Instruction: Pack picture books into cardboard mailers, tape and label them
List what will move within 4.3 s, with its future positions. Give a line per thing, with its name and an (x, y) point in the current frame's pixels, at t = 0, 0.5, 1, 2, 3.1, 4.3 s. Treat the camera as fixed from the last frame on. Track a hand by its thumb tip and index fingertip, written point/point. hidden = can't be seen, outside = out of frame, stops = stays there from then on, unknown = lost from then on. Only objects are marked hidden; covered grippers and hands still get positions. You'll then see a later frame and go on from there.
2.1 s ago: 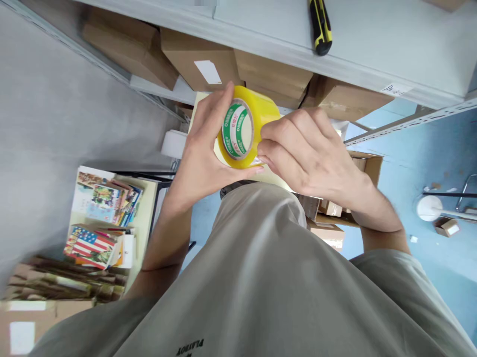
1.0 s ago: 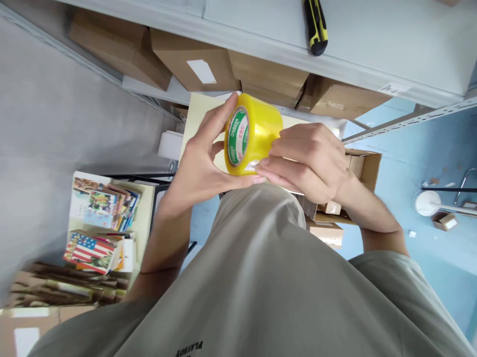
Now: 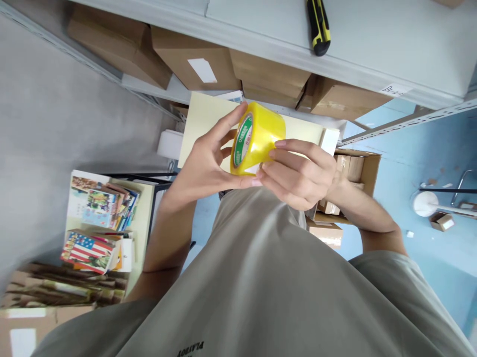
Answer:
yellow packing tape roll: (257, 139) (243, 136) (242, 136) (233, 125) (243, 135) (259, 133)
left hand: (260, 188)/(253, 104) (251, 178)/(231, 99) (251, 184)/(225, 96) (259, 183)/(206, 92) (245, 174)/(245, 134) (253, 171)/(247, 150)
right hand: (265, 180)/(256, 181) (258, 177)/(241, 182) (252, 175)/(245, 181) (254, 176)/(247, 172) (256, 159)/(229, 144) (266, 134)/(256, 104)

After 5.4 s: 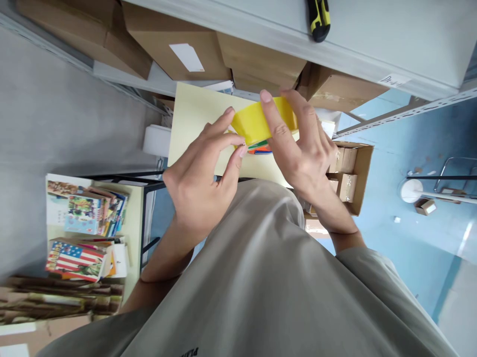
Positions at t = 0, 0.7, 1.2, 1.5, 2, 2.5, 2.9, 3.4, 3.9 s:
yellow packing tape roll: (264, 121) (258, 139) (258, 136) (259, 131) (259, 129) stops
left hand: (247, 166)/(248, 139) (229, 154)/(241, 152) (249, 165)/(241, 154) (241, 151)/(246, 147) (241, 151)/(253, 143) (243, 157)/(248, 140) (242, 152)/(248, 141) (240, 149)/(243, 144) (243, 150)/(246, 146)
right hand: (275, 126)/(255, 97) (288, 137)/(252, 106) (282, 138)/(253, 104) (272, 133)/(250, 106) (274, 130)/(251, 103) (263, 133)/(248, 101) (246, 140)/(247, 101) (245, 142)/(247, 106) (250, 141)/(252, 102)

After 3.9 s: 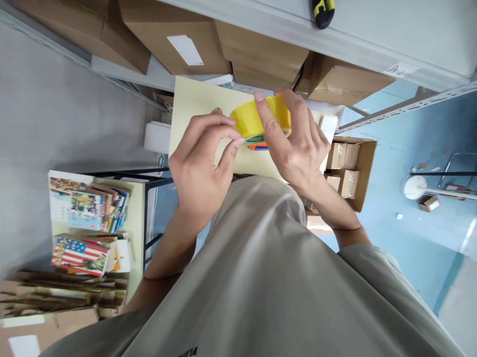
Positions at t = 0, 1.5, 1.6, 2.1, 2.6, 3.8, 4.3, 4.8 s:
yellow packing tape roll: (259, 118) (262, 127) (262, 127) (260, 129) (259, 127) (261, 124) (263, 132) (255, 144)
left hand: (243, 141)/(246, 137) (238, 149)/(249, 151) (235, 148)/(251, 153) (238, 150)/(252, 150) (240, 157)/(251, 149) (250, 158)/(248, 136) (233, 154)/(242, 151) (230, 162)/(233, 156)
right hand: (251, 133)/(252, 92) (256, 138)/(249, 101) (256, 139)/(249, 102) (268, 133)/(247, 103) (253, 139)/(246, 104) (266, 131)/(249, 99) (289, 132)/(252, 102) (274, 143)/(256, 108)

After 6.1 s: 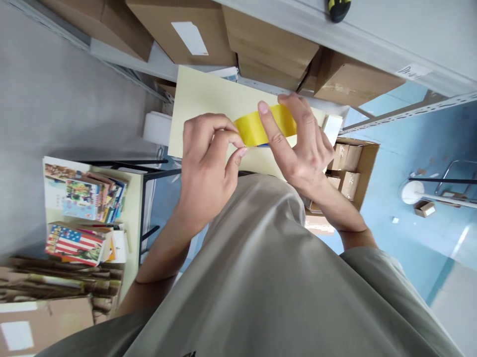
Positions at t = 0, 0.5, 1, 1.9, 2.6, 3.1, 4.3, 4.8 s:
yellow packing tape roll: (265, 125) (263, 126) (261, 135) (260, 166) (257, 160) (246, 142) (250, 155) (231, 130)
left hand: (250, 151)/(247, 148) (244, 147)/(239, 139) (238, 145)/(244, 145) (245, 146)/(247, 143) (231, 137)/(236, 134) (233, 136)/(237, 140) (172, 129)/(173, 134) (162, 136)/(162, 138)
right hand: (257, 140)/(250, 107) (276, 131)/(259, 98) (275, 126)/(257, 100) (260, 150)/(253, 142) (257, 149)/(254, 156) (238, 166)/(242, 143) (236, 152)/(245, 158) (222, 141)/(225, 137)

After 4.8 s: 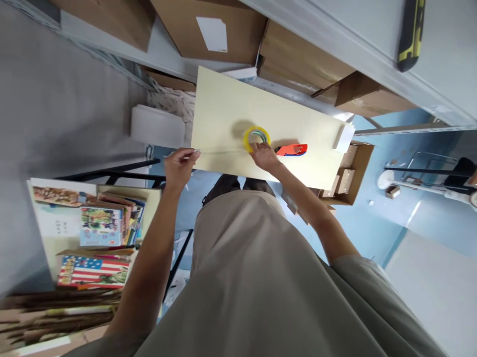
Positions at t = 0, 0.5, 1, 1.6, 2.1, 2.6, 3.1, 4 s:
orange and blue tape dispenser: (291, 150) (291, 150) (292, 150) (291, 147) (290, 143) (259, 154) (257, 150) (252, 148)
left hand: (198, 153)/(196, 154) (203, 161)/(203, 162) (204, 156)/(203, 158) (204, 153)/(201, 154) (205, 149)/(201, 150) (203, 155)/(201, 157) (206, 162)/(204, 165) (205, 165)/(204, 167)
right hand: (252, 152)/(251, 146) (288, 157)/(290, 149) (293, 157)/(297, 150) (285, 145)/(283, 152) (288, 148)/(285, 160) (263, 161)/(260, 160) (267, 157)/(260, 156) (247, 146)/(255, 128)

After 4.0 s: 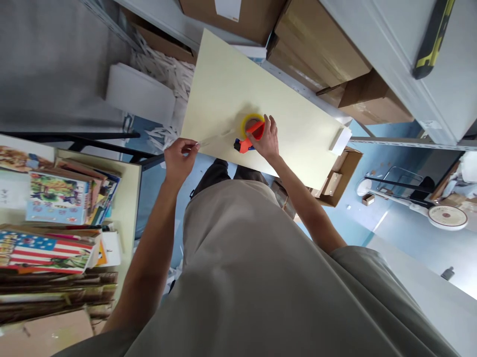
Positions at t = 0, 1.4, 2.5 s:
left hand: (199, 145)/(196, 147) (197, 140)/(194, 141) (202, 131)/(198, 132)
right hand: (246, 132)/(257, 115) (245, 125)/(257, 106) (248, 152)/(246, 142)

